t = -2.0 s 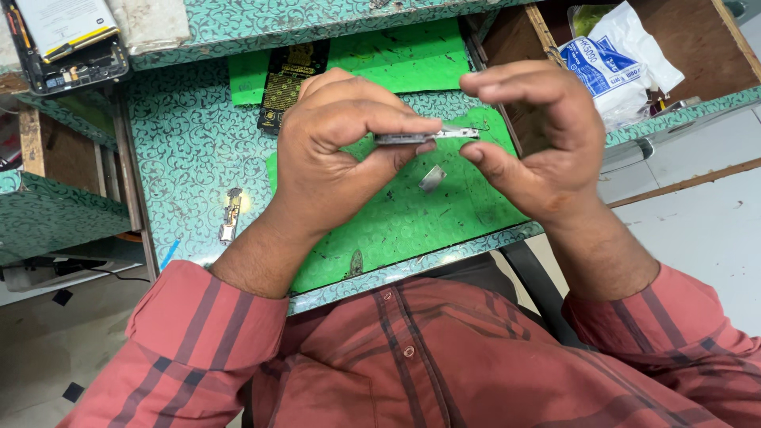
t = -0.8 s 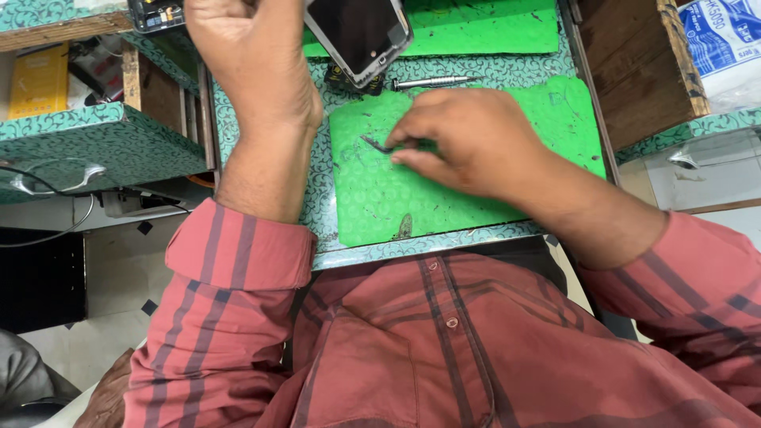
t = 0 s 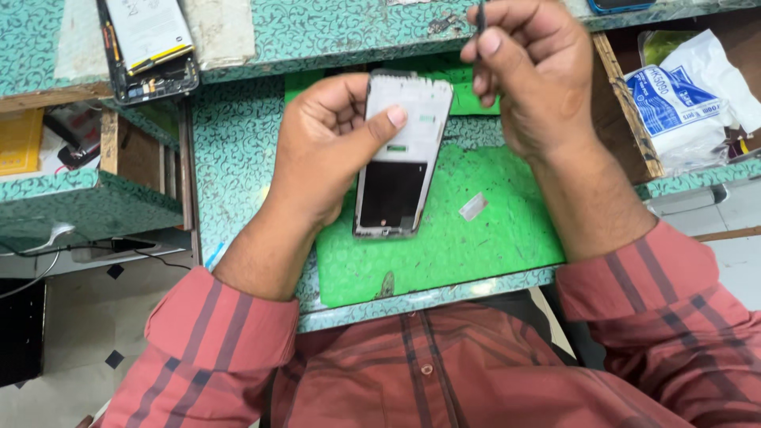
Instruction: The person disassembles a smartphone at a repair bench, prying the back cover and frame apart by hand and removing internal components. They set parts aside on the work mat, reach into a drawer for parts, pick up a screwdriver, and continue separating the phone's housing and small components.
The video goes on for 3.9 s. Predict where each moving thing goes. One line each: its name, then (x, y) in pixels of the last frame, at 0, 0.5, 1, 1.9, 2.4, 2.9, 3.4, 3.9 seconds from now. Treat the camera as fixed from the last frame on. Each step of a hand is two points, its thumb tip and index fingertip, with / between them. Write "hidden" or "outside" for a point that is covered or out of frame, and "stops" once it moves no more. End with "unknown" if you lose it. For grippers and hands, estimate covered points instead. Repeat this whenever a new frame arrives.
silver smartphone midframe: (400, 155) (401, 173) stops
curved black plastic trim piece: (480, 21) (443, 80) (432, 102) (428, 108) stops
left hand: (402, 116)/(403, 94) (409, 134)/(410, 96) (410, 136)/(410, 95) (411, 134)/(408, 105) (409, 132)/(408, 106) (410, 133)/(410, 104) stops
right hand: (484, 32)/(480, 24) (458, 90)/(455, 78) (452, 110)/(464, 105) (449, 110)/(458, 108) (448, 117)/(453, 102) (445, 115)/(445, 99) (450, 117)/(455, 108) (447, 114)/(451, 109)

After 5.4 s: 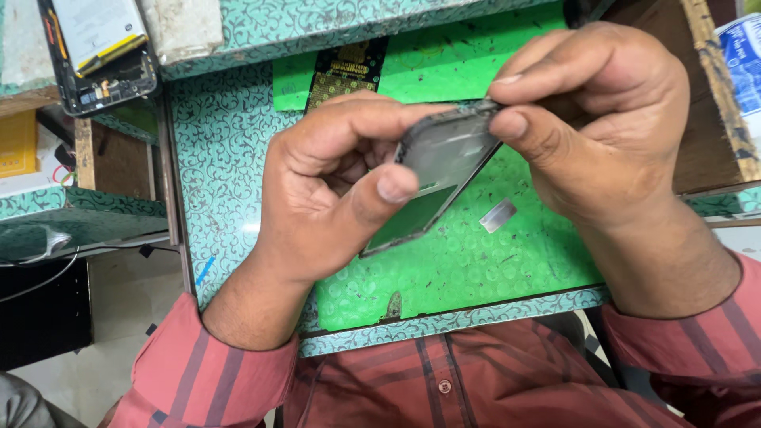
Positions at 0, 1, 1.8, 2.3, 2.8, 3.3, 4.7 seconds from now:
silver smartphone midframe: (428, 178) (402, 166) (407, 171) stops
curved black plastic trim piece: (478, 106) (457, 72) (477, 97) (483, 91) (479, 96) (475, 102) (475, 103)
left hand: (411, 179)/(430, 126) (475, 219)/(428, 82) (467, 222)/(430, 88) (463, 222)/(429, 93) (459, 222)/(430, 99) (458, 221)/(427, 97) (461, 223)/(424, 99)
right hand: (500, 123)/(522, 101) (511, 108)/(502, 89) (494, 98)/(483, 88) (502, 104)/(490, 96) (495, 102)/(479, 86) (489, 105)/(474, 92) (494, 104)/(481, 95)

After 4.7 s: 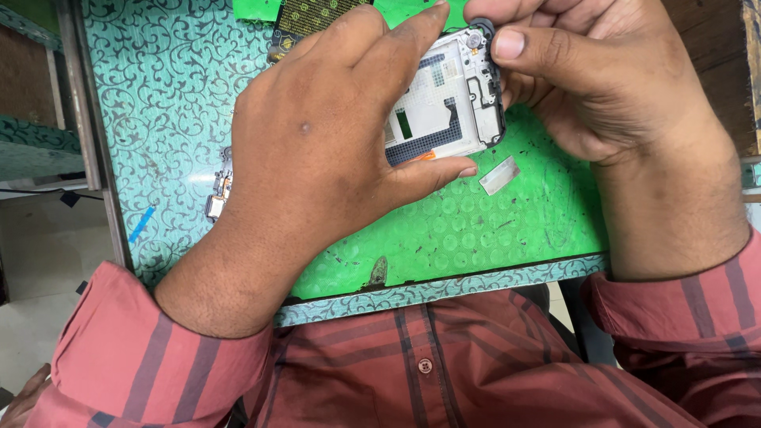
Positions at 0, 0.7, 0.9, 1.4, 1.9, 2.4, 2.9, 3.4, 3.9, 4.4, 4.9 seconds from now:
silver smartphone midframe: (404, 115) (405, 115) (405, 114) (405, 113) (407, 112) (417, 112) (459, 106) (477, 96) (479, 217) (488, 239) (489, 242)
curved black plastic trim piece: (487, 32) (489, 32) (491, 32) (491, 32) (490, 33) (497, 34) (526, 40) (548, 54) (547, 201) (551, 222) (555, 226)
left hand: (460, 178)/(437, 10) (460, 176)/(442, 10) (461, 172)/(441, 6) (458, 175)/(442, 8) (455, 166)/(438, 6) (461, 171)/outside (478, 133)/outside (528, 108)/outside (532, 237)/(539, 194) (552, 265)/(542, 237) (549, 259)/(517, 241)
right hand: (510, 35)/(495, 23) (510, 38)/(497, 24) (512, 38)/(498, 21) (511, 42)/(497, 26) (518, 46)/(507, 29) (520, 30)/(504, 26) (546, 42)/(551, 61) (577, 67)/(571, 71) (564, 208)/(567, 193) (577, 226)/(564, 217) (578, 230)/(562, 222)

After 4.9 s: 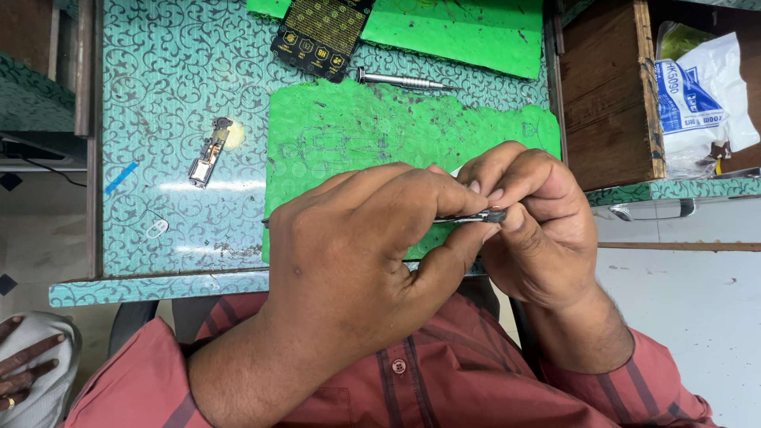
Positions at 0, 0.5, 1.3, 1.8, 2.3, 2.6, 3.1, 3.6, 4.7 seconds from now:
silver smartphone midframe: (442, 219) (452, 233) (464, 227) stops
left hand: (487, 226)/(463, 204) (493, 237)/(470, 212) (495, 235)/(479, 209) (479, 233)/(473, 204) (480, 237)/(475, 207) (480, 242)/(475, 209) (479, 242)/(474, 209) (481, 238)/(472, 206) (485, 236)/(475, 211)
right hand: (513, 217)/(502, 213) (515, 232)/(504, 230) (520, 222)/(507, 225) (519, 223)/(508, 219) stops

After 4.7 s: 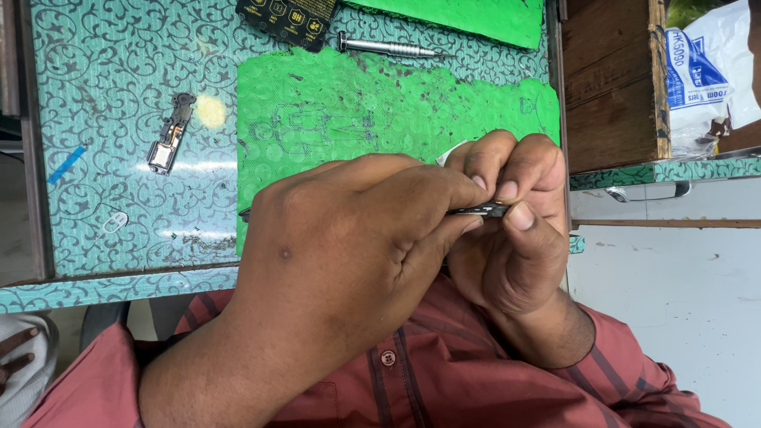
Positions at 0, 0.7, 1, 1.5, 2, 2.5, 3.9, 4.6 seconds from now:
silver smartphone midframe: (457, 212) (451, 203) (443, 206) (437, 205) (441, 198) (414, 151) (401, 177) (395, 196)
curved black plastic trim piece: (498, 209) (492, 201) (494, 204) (490, 203) (507, 189) (541, 127) (528, 130) (530, 141)
left hand: (480, 225)/(470, 197) (483, 226)/(469, 186) (483, 218)/(469, 189) (474, 220)/(465, 190) (473, 213)/(472, 182) (463, 141)/(476, 100) (462, 157)/(436, 139) (459, 191)/(437, 174)
right hand: (517, 215)/(509, 205) (510, 208)/(506, 199) (512, 216)/(514, 187) (490, 206)/(510, 185) (511, 196)/(527, 176) (568, 122)/(558, 108) (556, 116)/(531, 104) (557, 127)/(539, 121)

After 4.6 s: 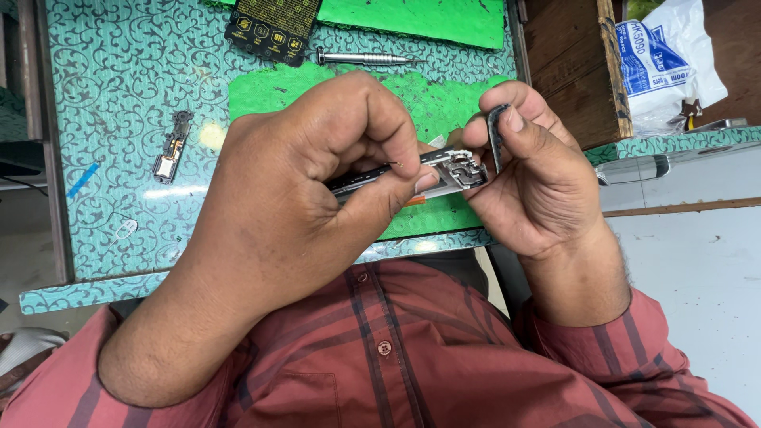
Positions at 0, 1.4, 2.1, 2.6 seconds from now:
silver smartphone midframe: (363, 181) (305, 176) stops
curved black plastic trim piece: (493, 131) (448, 136) (359, 12) (376, 37)
silver precision screwdriver: (369, 58) (369, 58) (384, 56) hidden
left hand: (420, 174)/(397, 160) (421, 143)/(426, 94) (358, 34)/outside (364, 40)/outside
right hand: (515, 116)/(499, 112) (475, 119)/(474, 110) (414, 65)/(410, 40) (383, 72)/(386, 46)

